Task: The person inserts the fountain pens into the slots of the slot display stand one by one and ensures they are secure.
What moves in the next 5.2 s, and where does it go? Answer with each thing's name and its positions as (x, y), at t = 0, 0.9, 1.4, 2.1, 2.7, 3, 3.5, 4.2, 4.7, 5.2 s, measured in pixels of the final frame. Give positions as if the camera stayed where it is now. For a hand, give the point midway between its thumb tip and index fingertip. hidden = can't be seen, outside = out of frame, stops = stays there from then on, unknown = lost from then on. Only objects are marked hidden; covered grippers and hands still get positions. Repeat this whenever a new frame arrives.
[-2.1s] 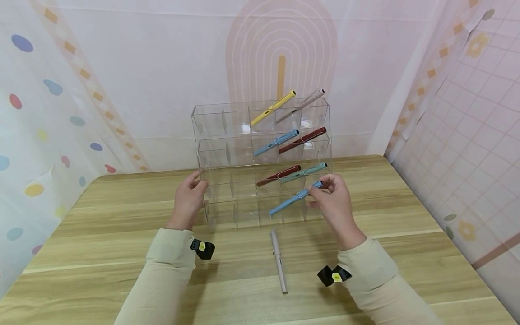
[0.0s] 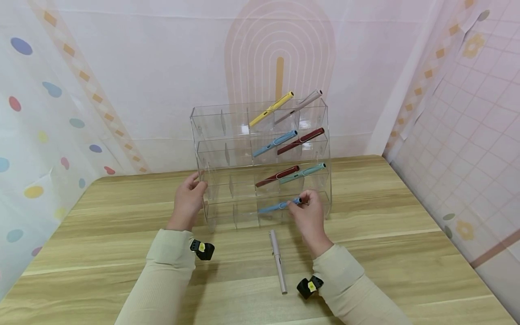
pale gray fountain pen: (278, 262) (278, 262) (278, 262) (278, 262) (278, 261) (278, 261) (279, 261) (287, 265) (299, 254) (311, 237)
right hand: (281, 201) (287, 203) (287, 218) (266, 231) (258, 235) (258, 236) (258, 238) (268, 235) (288, 224) (305, 207)

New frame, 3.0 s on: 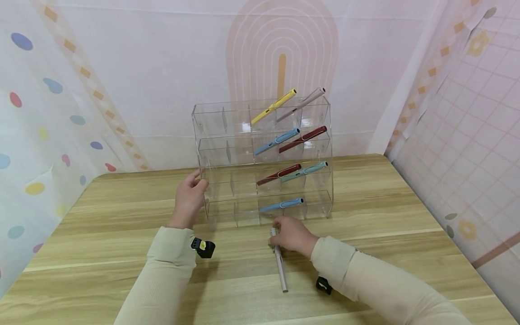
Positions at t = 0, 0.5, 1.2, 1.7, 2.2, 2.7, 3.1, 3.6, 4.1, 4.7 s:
pale gray fountain pen: (279, 260) (280, 260) (288, 264) (301, 253) (312, 236) (323, 214) (329, 201) (330, 192) (320, 195) (310, 200)
right hand: (259, 234) (259, 236) (269, 234) (289, 222) (307, 206) (324, 193) (335, 186) (337, 184) (324, 189) (313, 194)

